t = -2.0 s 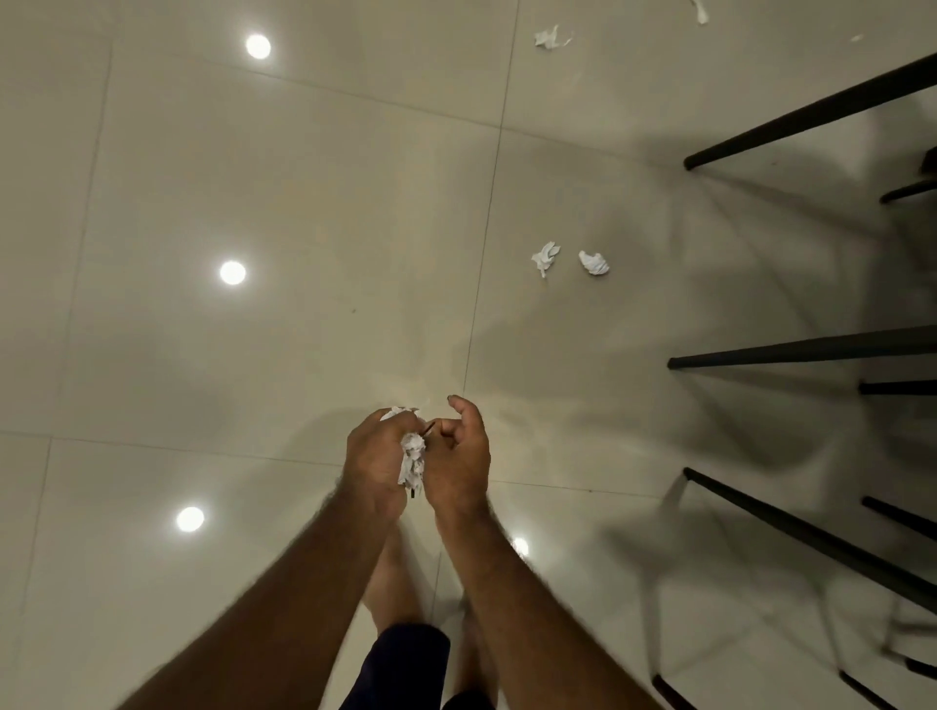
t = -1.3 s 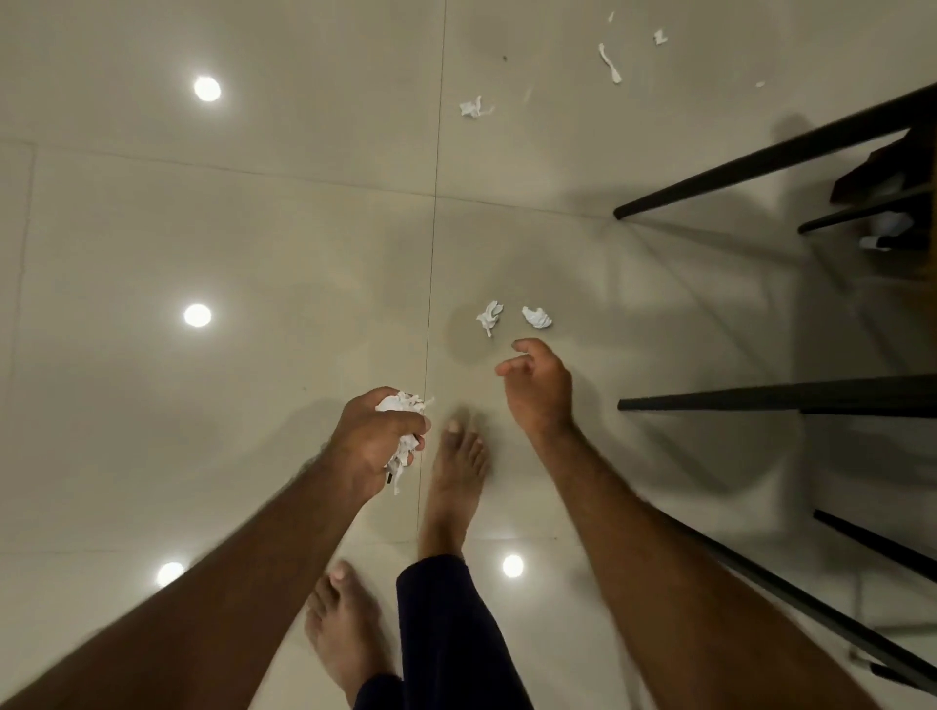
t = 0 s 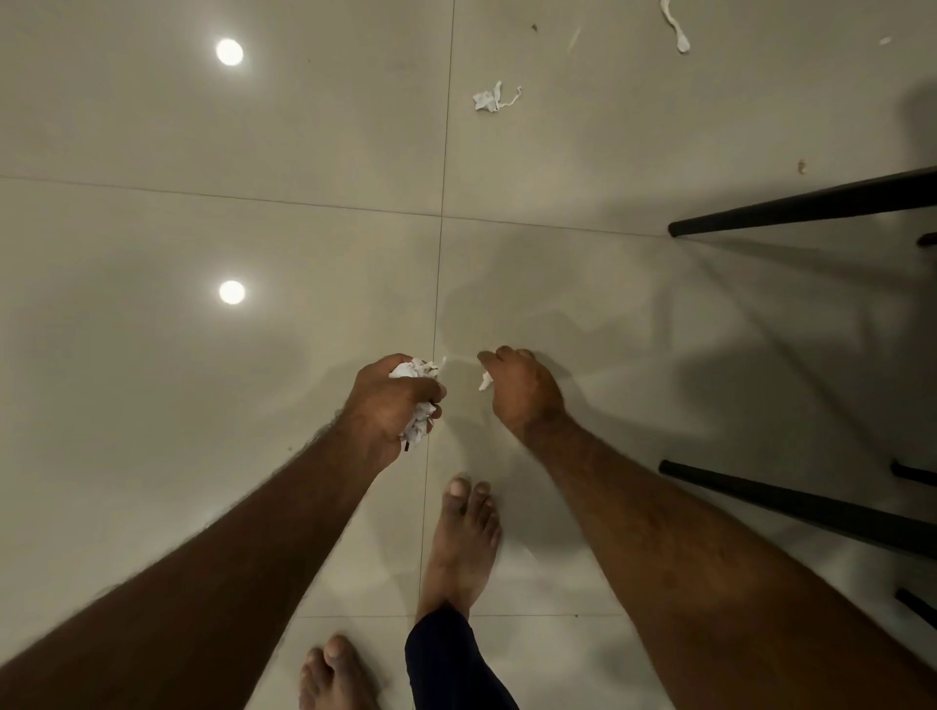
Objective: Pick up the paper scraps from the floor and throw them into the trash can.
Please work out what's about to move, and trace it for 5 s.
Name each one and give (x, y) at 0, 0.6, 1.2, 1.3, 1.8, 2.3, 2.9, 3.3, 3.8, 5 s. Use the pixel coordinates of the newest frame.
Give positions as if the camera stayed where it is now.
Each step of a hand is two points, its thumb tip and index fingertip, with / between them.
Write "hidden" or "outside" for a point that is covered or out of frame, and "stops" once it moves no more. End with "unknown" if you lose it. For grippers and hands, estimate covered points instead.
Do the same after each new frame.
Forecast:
bunch of white paper scraps: (417, 398) (458, 272) outside outside (389, 14) (374, 46) (473, 4) (506, 12) (534, 8) outside
long thin paper strip: (675, 26) (675, 26) (675, 26) (675, 26) (675, 26) (675, 26) (675, 26) (647, 48) outside outside
left hand: (437, 398)/(432, 386) (484, 254)/(473, 233) (441, 12)/(428, 1) (416, 2)/outside (405, 20)/(401, 6) (395, 55)/(385, 36) (494, 10)/outside (520, 20)/(520, 7) (544, 13)/(544, 12) outside
right hand: (504, 383)/(485, 357) (479, 240)/(496, 229) outside/(423, 40) outside (467, 42)/(489, 41) (493, 103)/(489, 81) (669, 24)/outside (677, 33)/(667, 21) outside outside

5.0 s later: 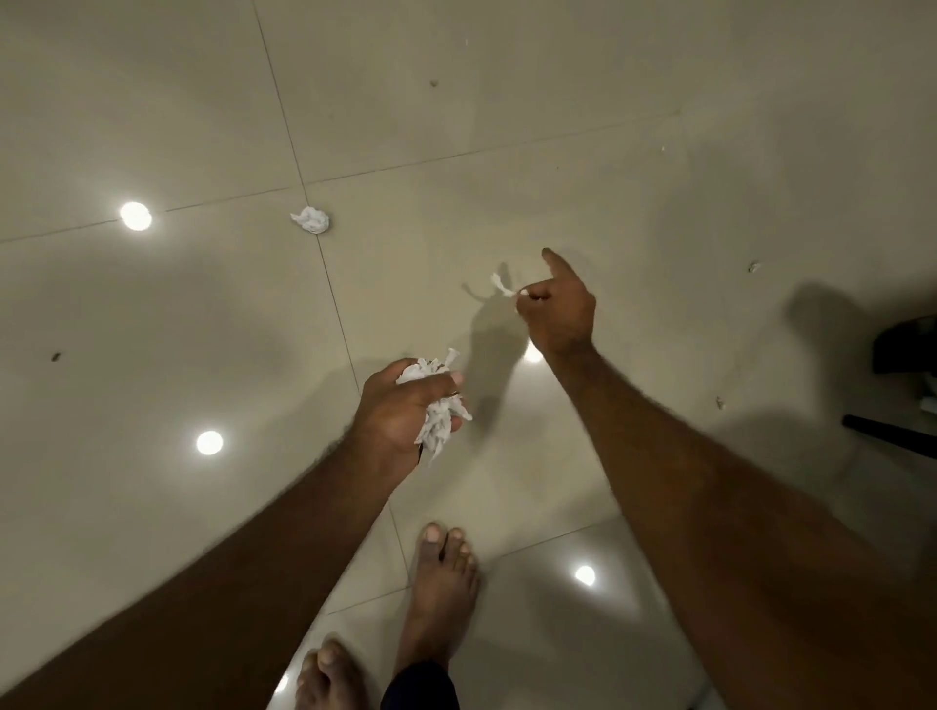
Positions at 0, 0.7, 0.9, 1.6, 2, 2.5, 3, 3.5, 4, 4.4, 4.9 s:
bunch of white paper scraps: (435, 403) (290, 338) (256, 319) (236, 301) (318, 310) (492, 343) (568, 343) (572, 321) (586, 300) (563, 290) (552, 278)
long thin paper strip: (504, 285) (267, 274) (228, 262) hidden hidden hidden hidden hidden hidden hidden hidden
crumpled paper ball: (310, 220) (310, 220) (310, 220) (302, 257) hidden hidden hidden hidden hidden hidden hidden
left hand: (455, 390)/(447, 382) (305, 316)/(299, 294) (264, 296)/(255, 273) (249, 284)/(244, 284) (328, 279)/(327, 274) (527, 333)/(528, 320) (594, 336)/(591, 326) (593, 313)/(593, 302) (606, 292)/(608, 281) (585, 281)/(581, 274) (572, 267)/(570, 257)
right hand: (525, 303)/(545, 259) (317, 321)/(340, 253) (292, 310)/(297, 248) (315, 262)/(291, 239) (342, 327)/(379, 277) (528, 355)/(561, 294) (722, 399)/(738, 388) (723, 401)/(714, 385) (776, 256)/(780, 240) (738, 258)/(729, 249) (738, 261)/(746, 246)

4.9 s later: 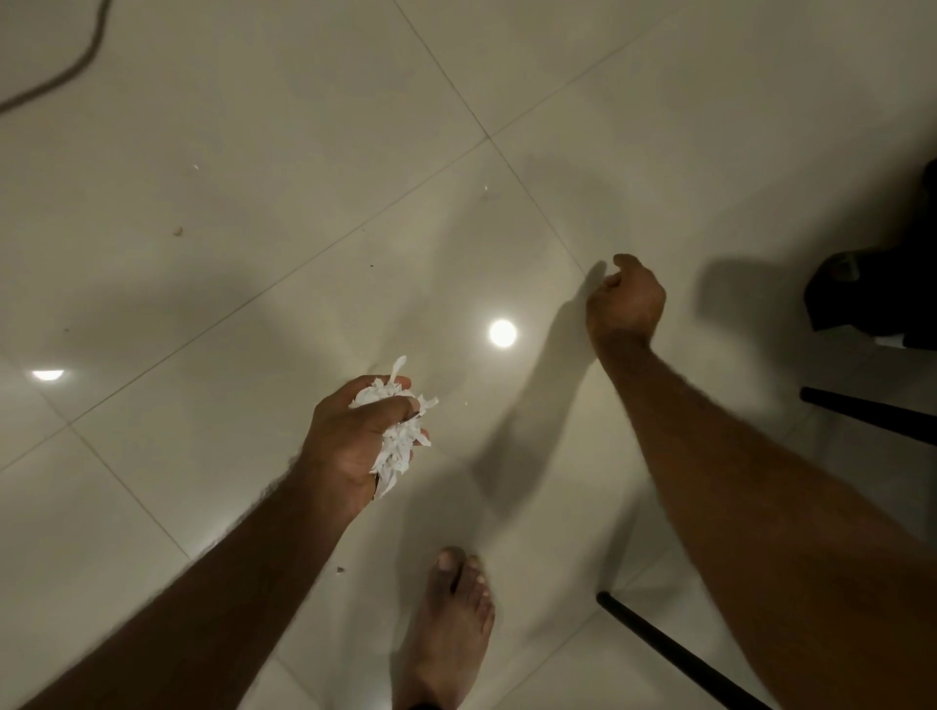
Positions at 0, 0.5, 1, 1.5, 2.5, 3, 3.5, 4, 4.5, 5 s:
bunch of white paper scraps: (394, 433) (383, 414) (375, 424) (348, 520) hidden hidden hidden hidden hidden hidden
left hand: (412, 409)/(408, 394) (399, 390)/(394, 376) (390, 398)/(387, 386) (376, 493)/(374, 469) unknown
right hand: (617, 286)/(621, 260) (501, 179)/(485, 155) (468, 225)/(445, 204) (410, 451)/(411, 399) unknown

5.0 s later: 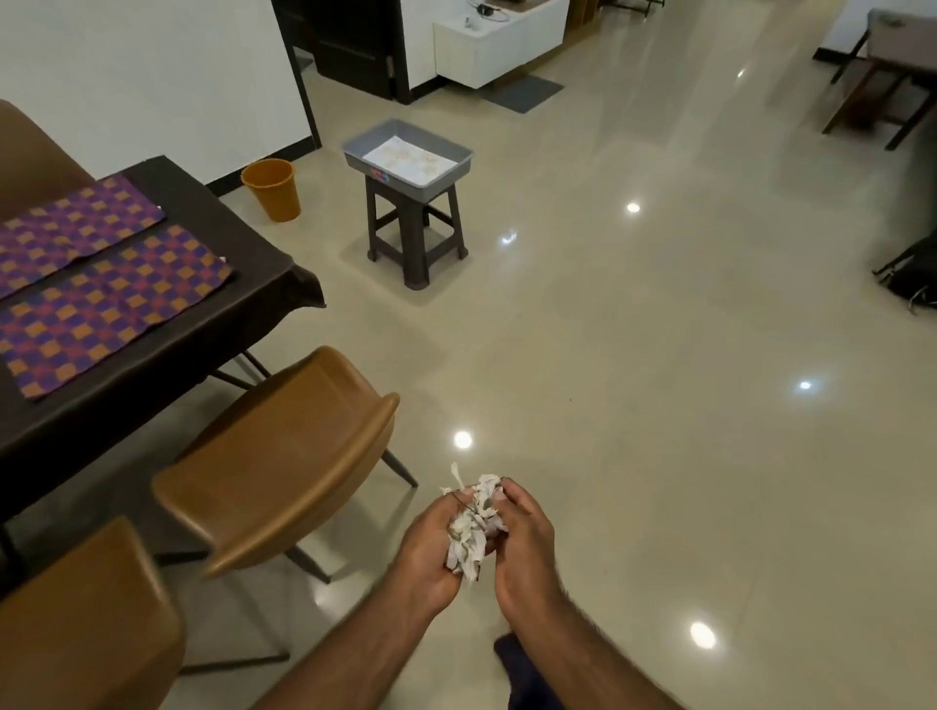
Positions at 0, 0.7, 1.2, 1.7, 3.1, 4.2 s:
bunch of white paper scraps: (473, 524) (479, 267) (437, 184) (371, 122) (233, 97) (273, 179)
left hand: (477, 486)/(495, 486) (478, 245)/(490, 248) (432, 169)/(442, 167) (363, 112)/(372, 108) (232, 94)/(244, 101) (258, 166)/(264, 184)
right hand: (496, 489)/(491, 471) (476, 249)/(477, 240) (430, 169)/(430, 161) (363, 112)/(360, 106) (230, 88)/(231, 84) (279, 169)/(280, 176)

